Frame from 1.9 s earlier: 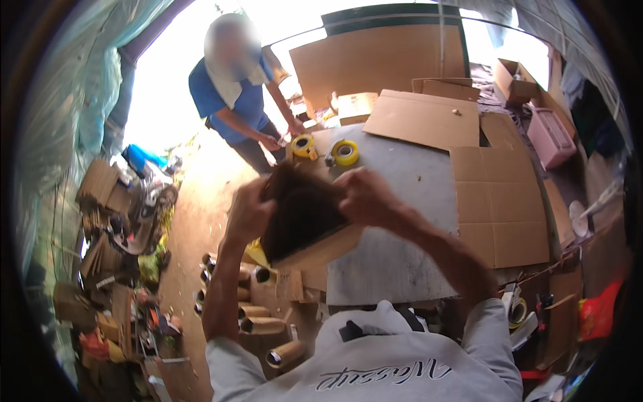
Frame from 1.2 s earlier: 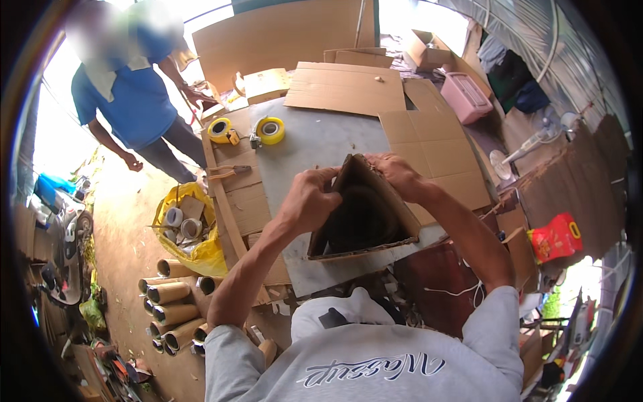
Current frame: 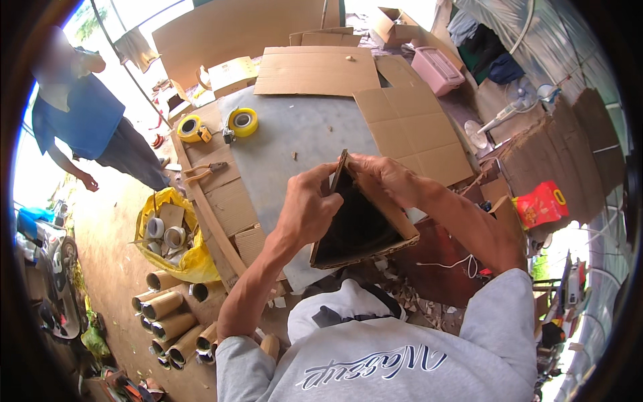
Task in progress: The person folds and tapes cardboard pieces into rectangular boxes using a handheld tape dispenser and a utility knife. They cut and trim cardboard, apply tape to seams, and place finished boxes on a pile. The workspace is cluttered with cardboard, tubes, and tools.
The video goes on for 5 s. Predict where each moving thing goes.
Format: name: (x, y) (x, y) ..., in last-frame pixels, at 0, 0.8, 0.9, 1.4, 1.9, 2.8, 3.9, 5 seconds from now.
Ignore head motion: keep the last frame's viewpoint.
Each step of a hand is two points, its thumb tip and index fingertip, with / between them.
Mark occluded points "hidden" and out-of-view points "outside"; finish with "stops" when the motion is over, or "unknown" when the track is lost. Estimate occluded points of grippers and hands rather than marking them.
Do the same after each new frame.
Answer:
triangular cardboard box: (362, 219) (364, 220) (363, 223) (362, 230) (346, 231) (343, 210) (359, 203) (351, 214)
white tape dispenser with yellow roll: (464, 219) (464, 219) (464, 219) (464, 219) (464, 219) (464, 219) (460, 214) (448, 166)
left hand: (329, 198)/(340, 172) (339, 197)/(345, 168) (338, 200)/(343, 172) (348, 153)/(367, 159) (359, 159)/(356, 165) (351, 141)/(335, 156) (393, 145)/(372, 155) (429, 166)/(435, 163)
right hand: (352, 161)/(338, 174) (346, 169)/(340, 157) (356, 183)/(344, 171) (379, 217)/(369, 192) (370, 216)/(362, 191) (356, 233)/(364, 207) (452, 220)/(456, 224) (431, 197)/(447, 168)

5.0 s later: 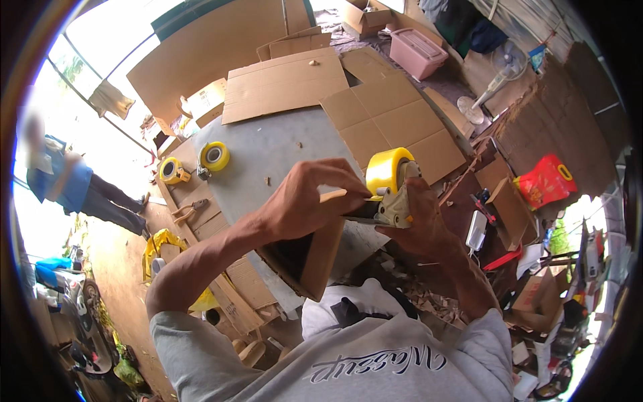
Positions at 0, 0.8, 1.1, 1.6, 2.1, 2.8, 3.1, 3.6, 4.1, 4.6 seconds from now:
triangular cardboard box: (306, 246) (306, 246) (306, 246) (306, 249) (313, 260) (304, 247) (309, 249) (328, 253) (332, 252) (335, 238)
white tape dispenser with yellow roll: (390, 189) (377, 242) (364, 239) (367, 252) (367, 260) (365, 253) (363, 263) (399, 303) (380, 298) (364, 284)
left hand: (356, 200)/(364, 194) (300, 142)/(298, 148) (294, 160)/(290, 167) (305, 199)/(295, 209) (300, 222)/(290, 216) (315, 279)/(279, 204) (323, 260)/(294, 209) (332, 250)/(318, 206) (338, 259)/(321, 209) (335, 246)/(324, 194)
right hand: (379, 224)/(393, 188) (392, 237)/(379, 248) (374, 228)/(366, 254) (372, 243)/(366, 262) (371, 250)/(368, 267) (367, 234)/(352, 246) (362, 240)/(345, 256) (402, 282)/(380, 292) (380, 280)/(364, 288) (356, 265)/(344, 274)

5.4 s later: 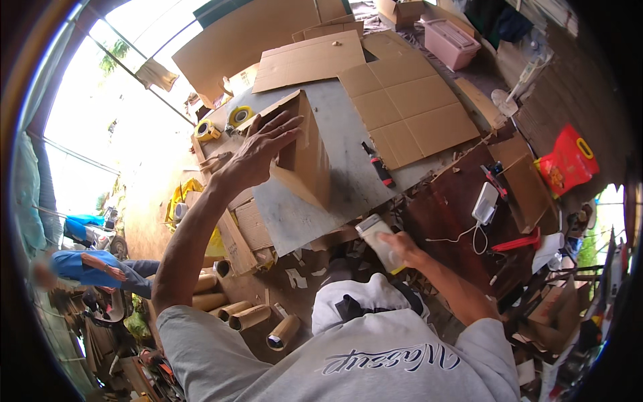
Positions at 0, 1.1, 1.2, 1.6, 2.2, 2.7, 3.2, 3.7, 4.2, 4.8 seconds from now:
triangular cardboard box: (296, 151) (286, 146) (286, 146) (286, 146) (286, 146) (285, 143) (280, 145) (280, 145) (284, 153) (261, 132)
white tape dispenser with yellow roll: (382, 243) (336, 116) (328, 112) (318, 91) (333, 101) (341, 136) (332, 133) (328, 137) (331, 142) (327, 149)
left hand: (270, 151)/(302, 128) (298, 97)/(309, 93) (294, 92)/(302, 89) (272, 50)/(275, 58) (265, 84)/(262, 93) (285, 125)/(283, 135) (264, 93)/(263, 101) (279, 123)/(277, 132) (279, 139)/(276, 141) (286, 173)/(263, 112)
right hand: (382, 235)/(382, 248) (336, 140)/(356, 112) (326, 133)/(346, 105) (317, 79)/(326, 100) (327, 80)/(339, 113) (338, 119)/(344, 149) (327, 116)/(335, 147) (323, 118)/(332, 149) (327, 123)/(333, 150) (326, 125)/(321, 148)

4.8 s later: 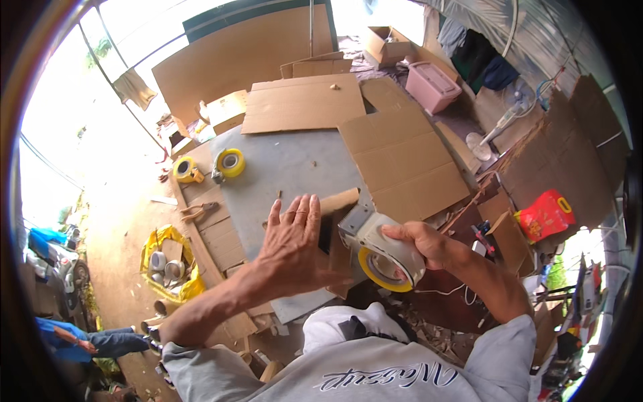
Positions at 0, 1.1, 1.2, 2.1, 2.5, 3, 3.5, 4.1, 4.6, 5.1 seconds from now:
triangular cardboard box: (323, 236) (360, 242) (359, 242) (338, 241) (338, 238) (320, 236) (314, 253) stops
white tape dispenser with yellow roll: (382, 249) (396, 295) (390, 293) (365, 289) (354, 308) (414, 264) (384, 234) (380, 224) (387, 256) (380, 263)
left hand: (338, 274)/(311, 198) (357, 253)/(350, 197) (356, 253)/(350, 197) (348, 251)/(339, 200) (338, 239)/(349, 195) (307, 255)/(333, 249) (360, 223)/(371, 210) (332, 164)/(331, 168) (301, 177)/(297, 185) (310, 217)/(303, 222)
right hand: (385, 225)/(370, 243) (405, 280)/(384, 289) (400, 279)/(379, 288) (364, 275)/(350, 283) (349, 309)/(343, 302) (422, 265)/(415, 266) (391, 255)/(400, 233) (390, 223)/(387, 231) (397, 241)/(384, 266) (388, 251)/(377, 274)

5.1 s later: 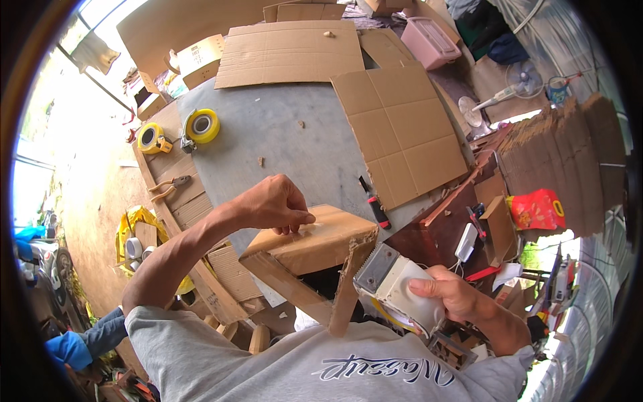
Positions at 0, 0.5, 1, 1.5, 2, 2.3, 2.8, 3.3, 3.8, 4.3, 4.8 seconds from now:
triangular cardboard box: (314, 259) (320, 263) (309, 264) (331, 258) (328, 253) (334, 257) (344, 263) (344, 272) (345, 283) (332, 280) (320, 274)
white tape dispenser with yellow roll: (400, 289) (399, 284) (394, 287) (410, 298) (397, 309) (368, 296) (339, 289) (339, 293) (338, 302) (324, 290) (343, 291)
left hand: (311, 220)/(301, 223) (313, 237)/(305, 188) (345, 271)/(337, 214) (358, 259)/(372, 214) (347, 258)/(362, 203) (345, 263)/(366, 208) (332, 271)/(366, 205) (334, 261)/(355, 214) (343, 259)/(356, 218) (331, 264)/(378, 230) (331, 250)/(371, 223)
right hand: (414, 282)/(393, 296) (411, 271)/(390, 287) (412, 278)/(383, 284) (427, 287)/(398, 291) (412, 297)/(385, 306) (381, 287)/(359, 297) (351, 280)/(330, 288) (345, 287)/(328, 291) (350, 298)/(334, 296) (336, 282)/(319, 280) (340, 282)/(331, 277)

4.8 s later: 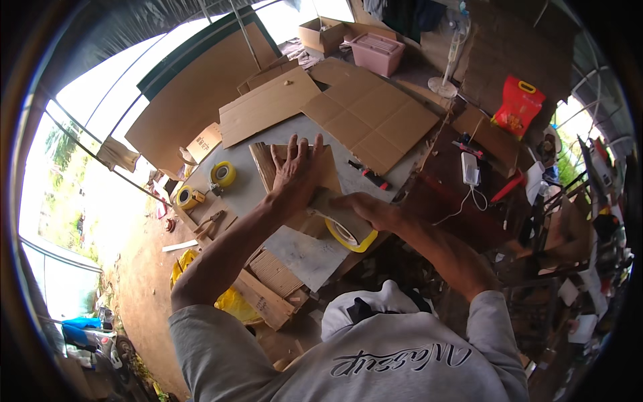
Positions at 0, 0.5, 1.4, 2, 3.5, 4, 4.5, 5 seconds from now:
triangular cardboard box: (301, 186) (302, 185) (273, 209) (370, 175) (301, 242) (305, 237) stops
white tape dispenser with yellow roll: (344, 219) (356, 253) (378, 222) hidden (385, 215) (379, 213) (375, 221) (387, 227)
left hand: (310, 176)/(317, 138) (319, 161)/(321, 143) (247, 152)/(249, 149) (377, 143)/(378, 137) (333, 200)/(325, 197) (338, 193)/(333, 187) (336, 199)/(342, 200) (365, 209)/(363, 213)
right hand: (332, 205)/(331, 212) (352, 247)/(355, 256) (376, 215)/(381, 228) (401, 193)/(402, 205) (382, 206)/(382, 213) (374, 202)/(374, 208) (381, 222)/(383, 221) (389, 223)/(389, 225)

